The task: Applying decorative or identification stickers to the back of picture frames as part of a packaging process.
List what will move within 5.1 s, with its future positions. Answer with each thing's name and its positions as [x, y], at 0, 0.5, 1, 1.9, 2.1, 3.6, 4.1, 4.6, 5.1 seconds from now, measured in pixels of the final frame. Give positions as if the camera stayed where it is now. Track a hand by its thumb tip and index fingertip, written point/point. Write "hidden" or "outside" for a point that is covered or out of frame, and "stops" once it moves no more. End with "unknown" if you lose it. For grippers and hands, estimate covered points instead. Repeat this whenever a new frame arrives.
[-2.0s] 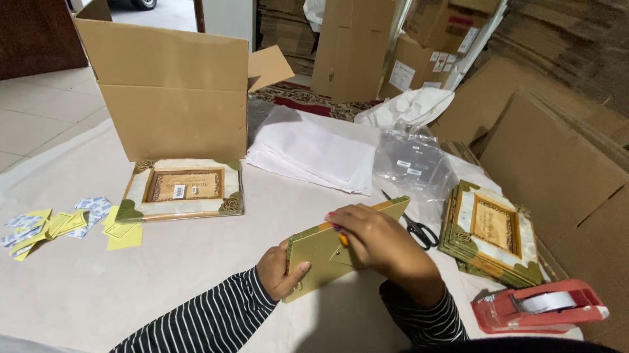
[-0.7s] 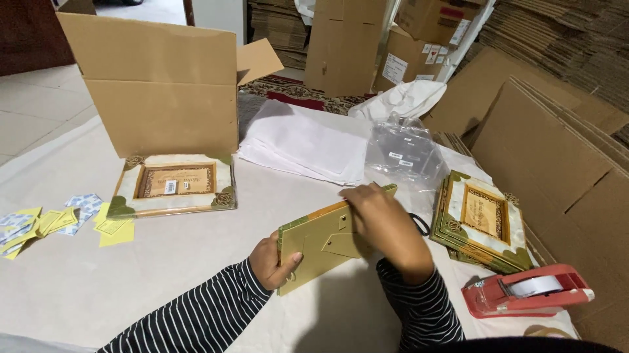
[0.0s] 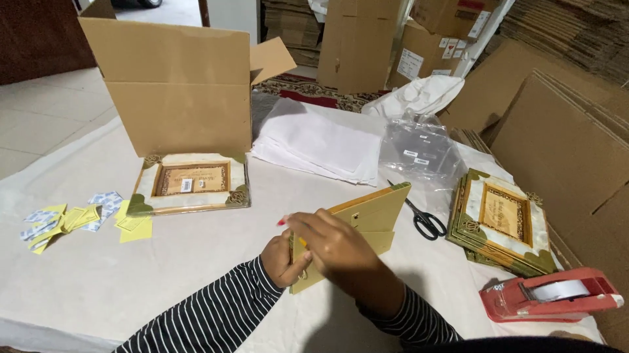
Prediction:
small multicolored cloth: [293, 230] [376, 202] [407, 189] hidden hidden [412, 192] [399, 199] [357, 215] [318, 232]
right hand: [322, 244]/[287, 224] [378, 205]/[364, 196] [419, 196]/[406, 197] [393, 200]/[376, 197] [362, 210]/[340, 199] [420, 188]/[402, 182] [403, 194]/[391, 186] [365, 223]/[346, 201] [333, 231]/[308, 221]

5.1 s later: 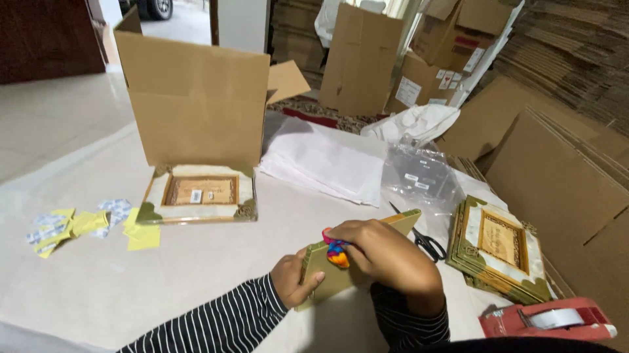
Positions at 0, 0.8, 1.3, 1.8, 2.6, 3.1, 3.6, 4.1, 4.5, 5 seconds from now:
small multicolored cloth: [336, 249] [327, 249] [390, 219] [414, 208] [335, 241] [347, 237] [406, 200] [421, 203] [347, 233] [332, 242]
right hand: [351, 249]/[325, 238] [340, 252]/[319, 246] [401, 216]/[382, 211] [433, 214]/[408, 210] [343, 237]/[316, 228] [358, 233]/[335, 229] [412, 205]/[400, 201] [421, 212]/[418, 205] [348, 232]/[335, 227] [335, 245]/[321, 238]

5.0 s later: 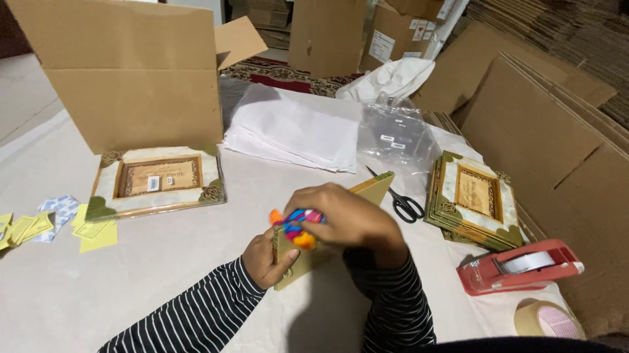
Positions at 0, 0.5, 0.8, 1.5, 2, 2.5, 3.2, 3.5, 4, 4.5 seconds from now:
small multicolored cloth: [299, 224] [381, 177] [389, 174] [287, 243] [345, 211] [424, 173] [375, 178] [381, 174] [391, 167] [388, 169]
left hand: [292, 254]/[287, 233] [297, 248]/[297, 226] [297, 250]/[292, 223] [292, 254]/[293, 234] [298, 256]/[301, 232] [295, 255]/[292, 232] [294, 253]/[288, 231] [291, 249]/[284, 225] [294, 252]/[287, 230] [295, 253]/[289, 232]
right hand: [302, 226]/[287, 221] [395, 173]/[380, 173] [403, 173]/[384, 172] [293, 242]/[282, 245] [349, 207]/[324, 206] [415, 182]/[411, 173] [375, 186]/[366, 178] [385, 181]/[373, 175] [392, 173]/[386, 163] [388, 179]/[384, 176]

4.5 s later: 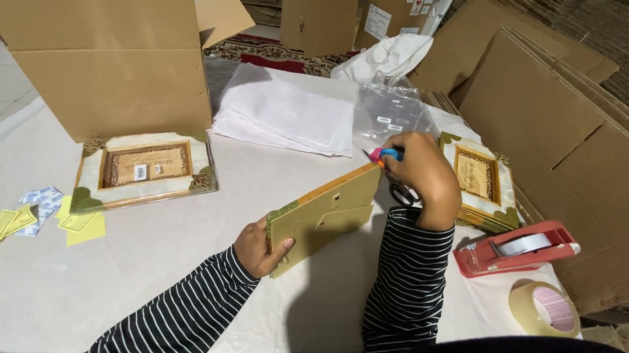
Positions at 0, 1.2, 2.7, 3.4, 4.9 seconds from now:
small multicolored cloth: [385, 155] [290, 197] [380, 156] [275, 215] [355, 164]
left hand: [290, 245]/[282, 224] [281, 234]/[272, 211] [291, 243]/[281, 222] [282, 239]/[274, 216] [286, 241]/[278, 211]
right hand: [385, 166]/[380, 162] [282, 212]/[275, 200] [385, 164]/[373, 159] [282, 218]/[265, 218] [360, 168]/[347, 165]

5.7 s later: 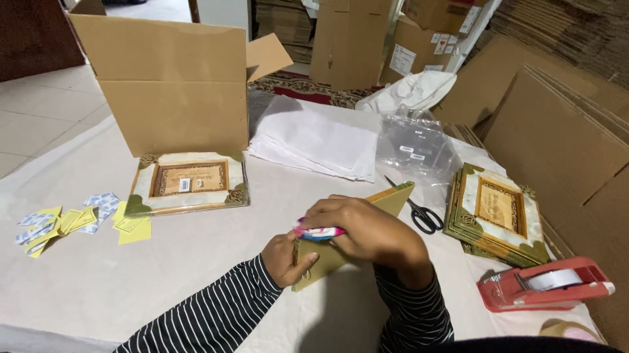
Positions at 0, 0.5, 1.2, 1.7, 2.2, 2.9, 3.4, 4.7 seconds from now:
small multicolored cloth: [317, 231] [324, 217] [340, 212] [415, 177] [400, 179] [303, 222] [336, 206] [337, 201]
left hand: [315, 257]/[307, 238] [310, 251]/[304, 226] [315, 252]/[314, 227] [316, 250]/[315, 230] [312, 248]/[307, 222] [309, 248]/[302, 230] stops
right hand: [327, 231]/[302, 231] [323, 229]/[308, 220] [341, 218]/[322, 214] [417, 182]/[402, 180] [411, 183]/[390, 183] [315, 224]/[300, 228] [340, 213]/[324, 213] [344, 209]/[331, 209]

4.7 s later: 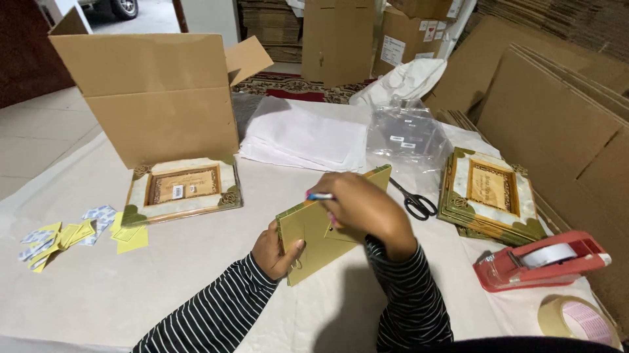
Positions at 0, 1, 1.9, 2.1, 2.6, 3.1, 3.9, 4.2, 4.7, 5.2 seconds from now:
gold-backed picture frame: [332, 226] [335, 231] [333, 231] [331, 231] [345, 225] [341, 216] [340, 215] [336, 215] [341, 213] [341, 208]
small multicolored cloth: [318, 196] [330, 202] [294, 222] [309, 209] [320, 207] [318, 187] [326, 192] [380, 181] [345, 184] [339, 179]
left hand: [300, 246]/[292, 226] [304, 254]/[296, 228] [302, 248]/[302, 222] [301, 247]/[301, 221] [299, 228]/[295, 202] [285, 204]/[298, 194] [281, 203]/[289, 206] [280, 200]/[289, 200] [284, 203]/[294, 197] [265, 280]/[270, 232]
right hand: [325, 204]/[314, 205] [341, 206]/[329, 210] [310, 229]/[284, 227] [320, 213]/[300, 213] [326, 212]/[315, 209] [330, 193]/[314, 190] [336, 195]/[316, 191] [388, 193]/[371, 191] [349, 193]/[339, 185] [345, 186]/[335, 183]

